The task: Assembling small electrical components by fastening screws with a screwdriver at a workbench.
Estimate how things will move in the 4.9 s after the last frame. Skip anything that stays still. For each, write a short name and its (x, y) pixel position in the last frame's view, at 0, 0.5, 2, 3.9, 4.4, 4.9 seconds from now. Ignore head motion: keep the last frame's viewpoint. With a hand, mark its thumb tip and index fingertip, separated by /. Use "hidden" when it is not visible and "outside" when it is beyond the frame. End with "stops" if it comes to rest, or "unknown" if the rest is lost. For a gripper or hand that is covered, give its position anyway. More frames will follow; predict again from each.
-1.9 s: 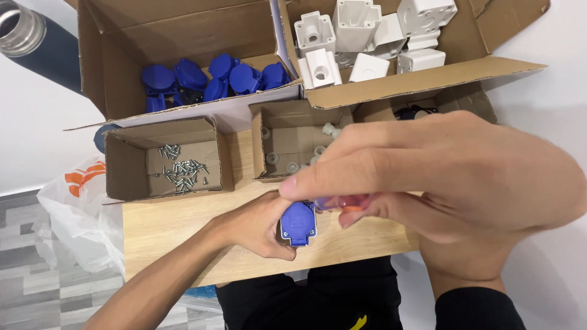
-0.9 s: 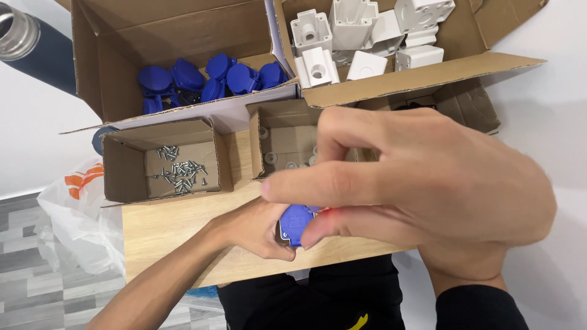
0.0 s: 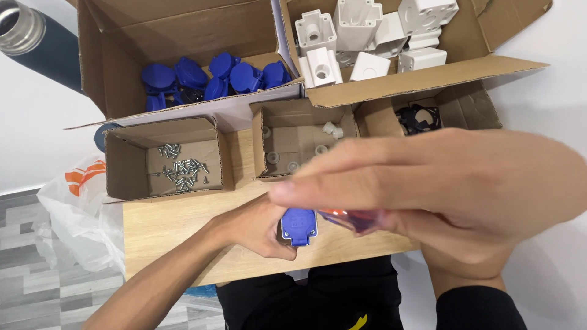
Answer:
assembled white socket box with blue lid: (298, 225) (297, 224) (299, 223) (223, 232) (140, 270) outside
orange-handled screwdriver: (350, 219) (353, 226) (335, 201) (464, 183) (368, 200) (310, 210)
left hand: (292, 253)/(312, 209) (292, 253)/(310, 205) (297, 251)/(313, 200) (186, 265)/(226, 195) (79, 290)/(124, 237) outside
right hand: (369, 201)/(292, 187) (334, 241)/(325, 214) (331, 224)/(340, 181) (425, 167)/(403, 117) unknown

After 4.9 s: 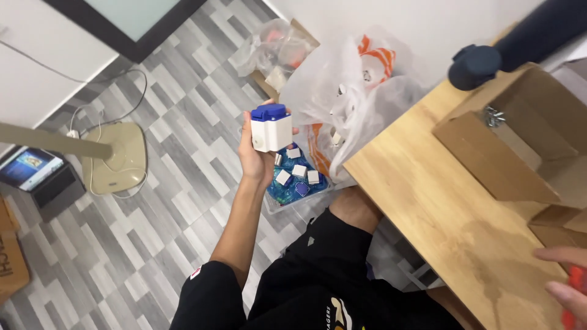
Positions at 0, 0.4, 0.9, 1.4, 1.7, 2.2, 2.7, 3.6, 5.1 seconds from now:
assembled white socket box with blue lid: (271, 127) (262, 168) (274, 216) (267, 124) hidden hidden hidden hidden hidden
orange-handled screwdriver: (572, 298) (505, 254) (534, 243) (516, 241) (502, 247) (497, 275) (486, 259) (474, 257) (585, 315)
left hand: (247, 113)/(275, 101) (251, 158)/(261, 161) (265, 206)/(275, 213) (255, 135)/(258, 137) (273, 122)/(276, 121) (526, 87)/(543, 71) outside outside (525, 288)/(519, 280)

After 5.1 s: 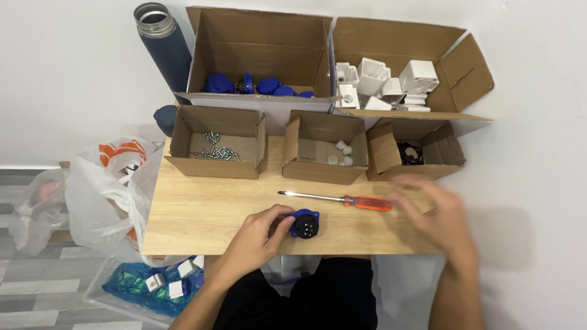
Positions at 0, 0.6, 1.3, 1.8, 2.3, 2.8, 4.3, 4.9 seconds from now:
black rubber gasket: hidden hidden hidden (453, 144) (377, 186) (332, 224) (310, 224) (310, 223)
left hand: (293, 220)/(296, 216) (297, 224)/(297, 218) (298, 227)/(299, 221) (298, 227)/(298, 221) (303, 220)/(303, 209) (305, 224)/(311, 221) (292, 229)/(300, 227) (292, 232)/(304, 230)
right hand: (392, 198)/(392, 184) (419, 157)/(399, 147) (418, 156)/(401, 146) (442, 140)/(441, 137) (387, 189)/(388, 183) (336, 227)/(336, 224) (328, 231)/(326, 230) (322, 235)/(320, 228)

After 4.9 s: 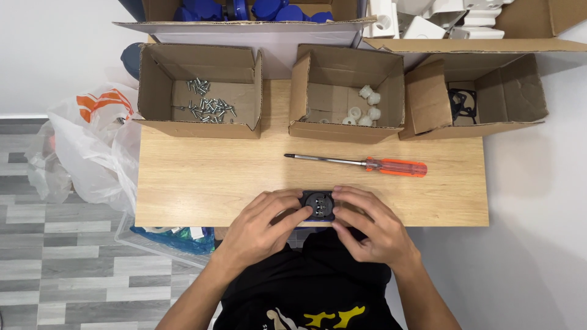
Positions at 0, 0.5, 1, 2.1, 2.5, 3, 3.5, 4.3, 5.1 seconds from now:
blue flip-lid socket with black terminal block: (317, 206) (318, 205) (317, 204) (320, 211) (317, 208) (297, 201) (274, 185) (249, 191) (276, 207)
black rubber gasket: (317, 204) (318, 204) (317, 203) (320, 210) (317, 208) (298, 202) (275, 186) (250, 191) (279, 207)
white plastic socket housing: outside outside outside outside outside outside outside (328, 199) (307, 201)
left hand: (296, 214)/(310, 213) (303, 220)/(313, 217) (301, 217)/(307, 220) (314, 225)/(315, 200) (323, 235)/(327, 195) (315, 222)/(308, 181) (292, 204)/(280, 171) (227, 193)/(251, 161) (285, 231)/(269, 177)
right hand: (332, 219)/(329, 213) (329, 215)/(326, 219) (331, 212)/(326, 220) (335, 208)/(333, 201) (332, 209)/(334, 206) (382, 107)/(381, 102) (423, 12)/outside (331, 222)/(348, 176) (301, 225)/(314, 180)

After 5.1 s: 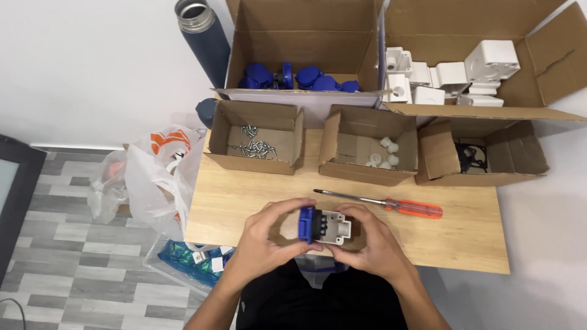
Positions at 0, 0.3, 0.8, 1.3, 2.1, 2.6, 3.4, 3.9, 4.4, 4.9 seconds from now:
blue flip-lid socket with black terminal block: (312, 225) (330, 226) (334, 227) (336, 225) (333, 232) (331, 232) (314, 211) (314, 209) (315, 211) (320, 230)
white plastic socket housing: (335, 227) (345, 230) (331, 235) (334, 232) (328, 233) (327, 234) (314, 217) (314, 214) (315, 215) (324, 213)
small white cable grommet: hidden hidden hidden hidden hidden hidden (366, 212) (346, 219) (342, 223) hidden
left hand: (317, 246)/(308, 199) (332, 249)/(330, 208) (338, 251)/(340, 216) (342, 244)/(339, 219) (337, 253)/(336, 222) (338, 254)/(335, 220) (326, 235)/(317, 203) (326, 237)/(316, 201) (327, 238)/(318, 207) (329, 245)/(322, 226)
right hand: (328, 249)/(342, 209) (328, 251)/(342, 205) (328, 250)/(342, 204) (334, 247)/(340, 206) (350, 145)/(344, 138) (359, 146)/(361, 147) (365, 222)/(363, 210) (347, 228)/(348, 214) (345, 227)/(342, 221) (347, 238)/(349, 231)

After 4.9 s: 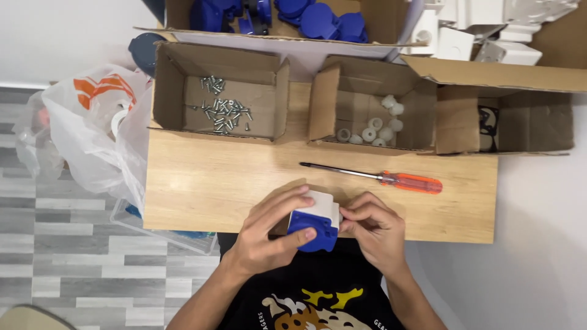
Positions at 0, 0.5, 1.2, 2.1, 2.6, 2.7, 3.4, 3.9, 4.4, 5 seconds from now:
orange-handled screwdriver: (379, 177) (379, 177) (379, 177) (419, 207) (318, 132) (308, 130) (316, 132) (398, 167) (380, 166) (383, 206)
blue flip-lid socket with black terminal block: (313, 233) (342, 267) (324, 227) (320, 225) stops
white plastic socket housing: (316, 207) (342, 236) (327, 207) (314, 217) stops
small silver screw: hidden hidden hidden hidden hidden (215, 103) (213, 104) (290, 113) (273, 114) (265, 175)
left hand: (320, 237)/(315, 226) (357, 281)/(353, 286) (336, 251)/(342, 230) (328, 245)/(316, 221) (316, 235)/(317, 216) (313, 236)/(317, 216) (320, 242)/(313, 217) (268, 175)/(245, 153) (262, 123)/(262, 112) (266, 185)/(266, 172)
right hand: (339, 223)/(340, 215) (373, 225)/(348, 230) (393, 220)/(393, 223) (476, 225)/(477, 198) (349, 155)/(364, 138) (334, 149)/(346, 136) (347, 156)/(365, 139) (443, 198)/(466, 189) (424, 199)/(443, 188) (427, 231)/(442, 222)

